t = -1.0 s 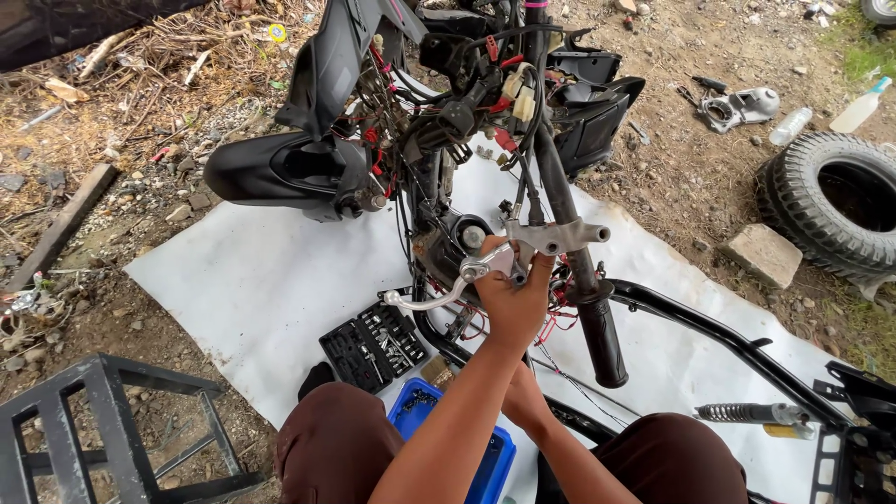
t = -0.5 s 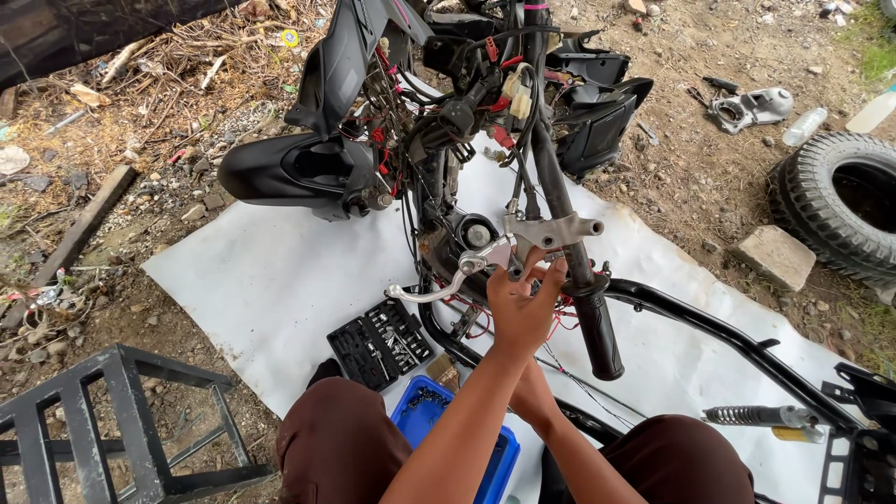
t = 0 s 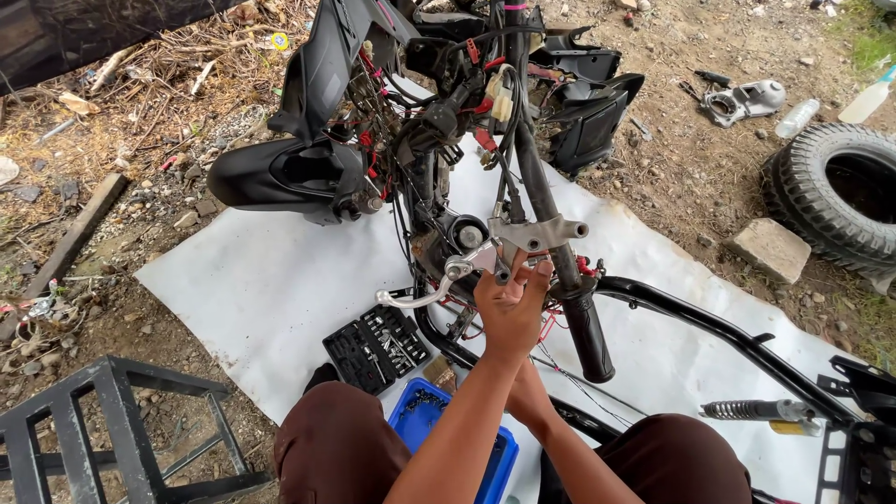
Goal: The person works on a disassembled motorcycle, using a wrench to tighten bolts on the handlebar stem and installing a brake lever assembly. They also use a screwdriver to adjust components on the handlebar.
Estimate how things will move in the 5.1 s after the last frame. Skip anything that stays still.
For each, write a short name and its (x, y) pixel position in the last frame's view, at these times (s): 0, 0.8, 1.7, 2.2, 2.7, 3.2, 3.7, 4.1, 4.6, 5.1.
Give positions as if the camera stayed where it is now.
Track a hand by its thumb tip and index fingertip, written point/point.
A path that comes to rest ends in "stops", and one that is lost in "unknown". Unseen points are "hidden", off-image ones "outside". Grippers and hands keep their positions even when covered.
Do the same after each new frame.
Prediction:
left hand: (546, 267)/(538, 240) (559, 270)/(555, 255) (531, 247)/(522, 253) (532, 248)/(521, 238) (531, 247)/(521, 228) (537, 252)/(511, 225) (535, 250)/(523, 244) (531, 247)/(530, 245) (542, 252)/(531, 247) (545, 259)/(544, 247)

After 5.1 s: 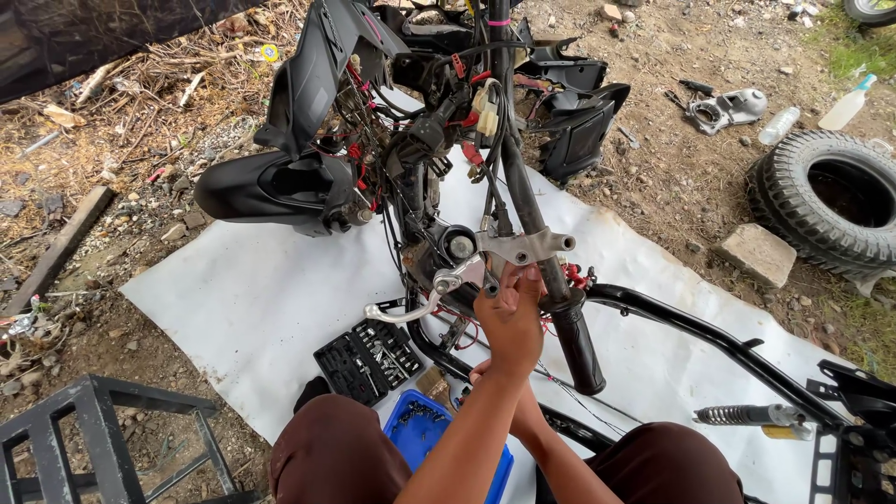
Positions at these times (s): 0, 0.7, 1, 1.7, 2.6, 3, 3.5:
left hand: (534, 269)/(533, 256) (541, 275)/(545, 263) (525, 266)/(534, 263) (509, 270)/(522, 267) (516, 266)/(531, 253) (516, 270)/(528, 271) (513, 276)/(528, 269)

